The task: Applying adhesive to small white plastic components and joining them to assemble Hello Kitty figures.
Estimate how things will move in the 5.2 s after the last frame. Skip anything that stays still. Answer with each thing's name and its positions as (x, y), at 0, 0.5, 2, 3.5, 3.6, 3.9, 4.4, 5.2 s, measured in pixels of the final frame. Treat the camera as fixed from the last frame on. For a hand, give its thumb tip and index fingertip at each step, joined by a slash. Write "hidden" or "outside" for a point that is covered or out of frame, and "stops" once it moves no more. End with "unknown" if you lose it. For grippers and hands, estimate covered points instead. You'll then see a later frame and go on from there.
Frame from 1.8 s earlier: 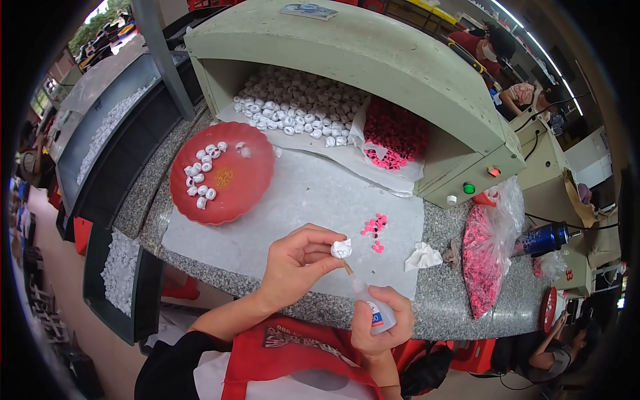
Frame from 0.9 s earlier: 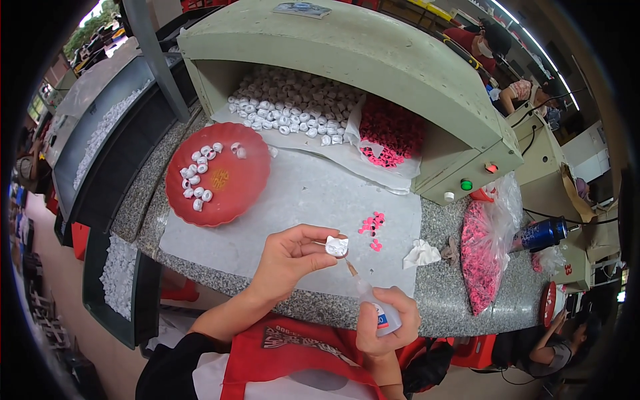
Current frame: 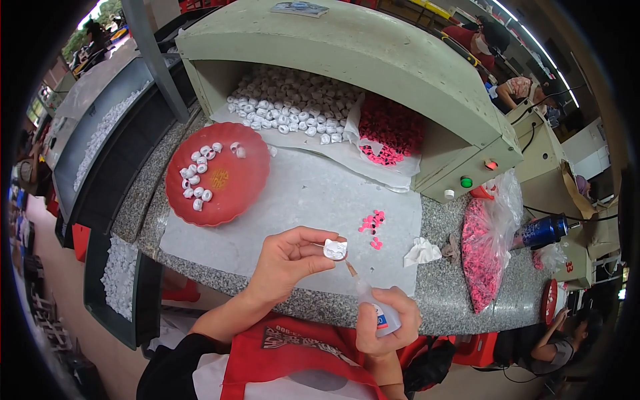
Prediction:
clear glue bottle: (378, 310) (377, 311) (388, 277) (387, 282) (386, 282) (381, 285) (378, 284) (390, 285)
white plastic kitty head: (335, 248) (338, 248) (354, 255) (355, 264) (354, 263) (351, 263) (348, 264) (347, 278)
right hand: (364, 300)/(381, 290) (364, 301)/(379, 288) (354, 264)/(361, 256) (353, 273)/(357, 261) (353, 273)/(357, 261) (348, 275)/(353, 262) (347, 275)/(351, 263) (349, 285)/(361, 272)

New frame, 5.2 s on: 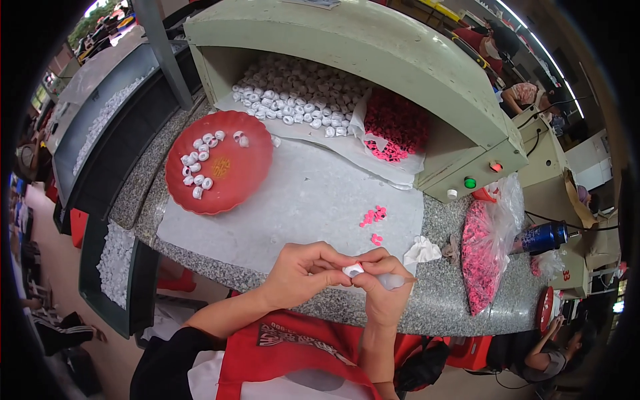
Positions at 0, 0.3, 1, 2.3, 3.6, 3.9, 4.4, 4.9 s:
clear glue bottle: (391, 281) (387, 271) (370, 245) (383, 310) (378, 307) (379, 309) (380, 309) (393, 246)
white plastic kitty head: (353, 270) (348, 262) hidden (221, 160) stops
white plastic kitty head: (276, 141) (276, 141) (276, 141) (346, 244) stops
left hand: (343, 279)/(348, 259) (346, 274)/(348, 256) (243, 185)/(239, 165) (341, 259)/(344, 232) (335, 256)/(336, 231) (335, 259)/(336, 233) stops
right hand: (350, 279)/(363, 267) (355, 268)/(361, 259) (344, 233)/(350, 229) (372, 306)/(389, 290) (367, 300)/(382, 286) (369, 302)/(384, 287) (372, 302)/(385, 288) (383, 243)/(388, 239)

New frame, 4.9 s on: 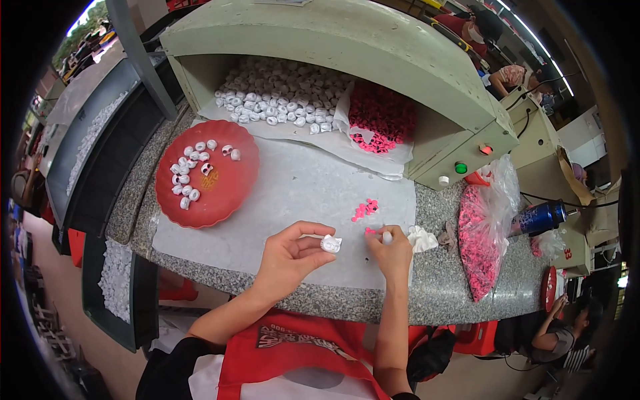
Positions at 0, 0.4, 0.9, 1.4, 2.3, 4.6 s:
clear glue bottle: (387, 239) (387, 273) (375, 265) (375, 269) (368, 264) hidden
small pink plastic insert: (369, 231) (345, 263) (333, 256) (334, 253) (335, 248) hidden
left hand: (330, 259)/(330, 232) (333, 257)/(335, 231) (332, 264)/(341, 239) (332, 255)/(340, 241) (326, 246)/(332, 229) (302, 74)/(297, 72)
right hand: (376, 237)/(382, 232) (351, 267)/(356, 261) (340, 260)/(351, 252) (343, 261)/(350, 249) (338, 256)/(344, 245) (385, 299)/(389, 295)

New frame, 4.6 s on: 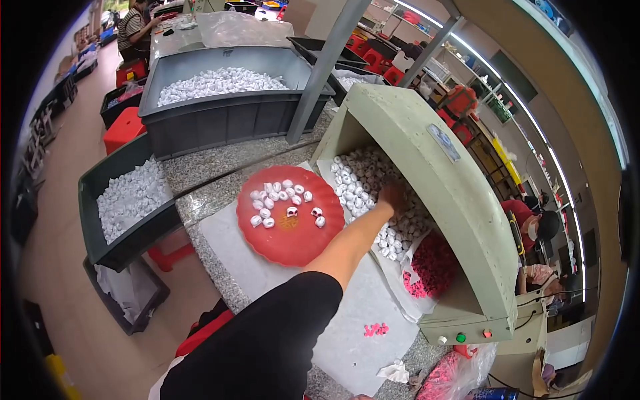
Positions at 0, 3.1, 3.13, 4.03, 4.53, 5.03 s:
clear glue bottle: hidden (364, 393) (362, 393) (365, 395) (367, 395) (380, 356)
left hand: (403, 195)/(400, 191) (349, 347)/(363, 330) stops
right hand: (354, 399)/(358, 398) (354, 384)/(377, 381) (353, 385)/(374, 380) (355, 386)/(379, 382) (359, 386)/(381, 382) (377, 353)/(380, 346)

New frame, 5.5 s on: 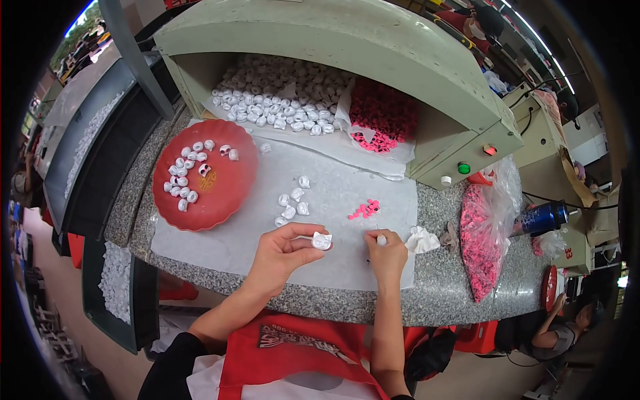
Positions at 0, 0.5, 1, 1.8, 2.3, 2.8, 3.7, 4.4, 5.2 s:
clear glue bottle: (382, 241) (374, 266) (369, 276) (364, 275) (375, 274) (360, 277) (352, 253) (359, 274) (370, 311)
white plastic kitty head: (322, 240) (332, 250) (331, 256) (328, 254) (337, 264) (325, 261) (198, 172) stops
white plastic kitty head: (281, 221) (281, 221) (281, 221) (281, 221) (281, 221) (281, 221) (281, 221) (344, 248) (322, 251)
left hand: (319, 254)/(321, 231) (326, 263)/(331, 241) (327, 266)/(335, 244) (323, 259)/(331, 242) (330, 275)/(335, 252) (318, 269)/(318, 250) (227, 204)/(222, 188) (338, 252)/(345, 234) (322, 266)/(317, 240)
right hand: (371, 235)/(374, 235) (342, 260)/(349, 253) (337, 267)/(343, 253) (333, 264)/(341, 254) (339, 273)/(349, 256) (327, 270)/(340, 248) (333, 255)/(345, 240) (383, 269)/(387, 249) (351, 306)/(371, 293)

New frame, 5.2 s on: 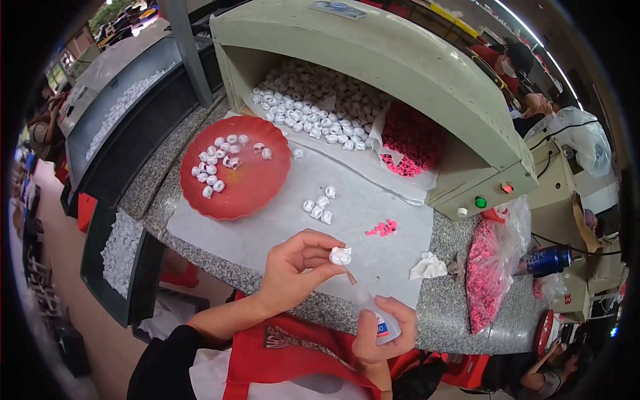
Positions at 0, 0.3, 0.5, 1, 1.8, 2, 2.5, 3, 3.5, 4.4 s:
clear glue bottle: (377, 319) (375, 317) (373, 317) (374, 318) (379, 319) (377, 322) (398, 261) (397, 257) (378, 282) (373, 291)
white plastic kitty head: (340, 256) (338, 258) (338, 257) (337, 256) (336, 258) (335, 258) (335, 258) (340, 260) (344, 273) (344, 268)
small pink plastic insert: hidden hidden hidden hidden hidden hidden hidden (377, 243) (342, 279) hidden
right hand: (360, 312)/(381, 302) (362, 310)/(376, 297) (360, 306)/(373, 295) (357, 306)/(375, 298) (363, 308)/(382, 298) (361, 310)/(379, 301) (388, 261)/(394, 249) (378, 246)/(378, 243) (345, 285)/(362, 267) (347, 279)/(353, 268)

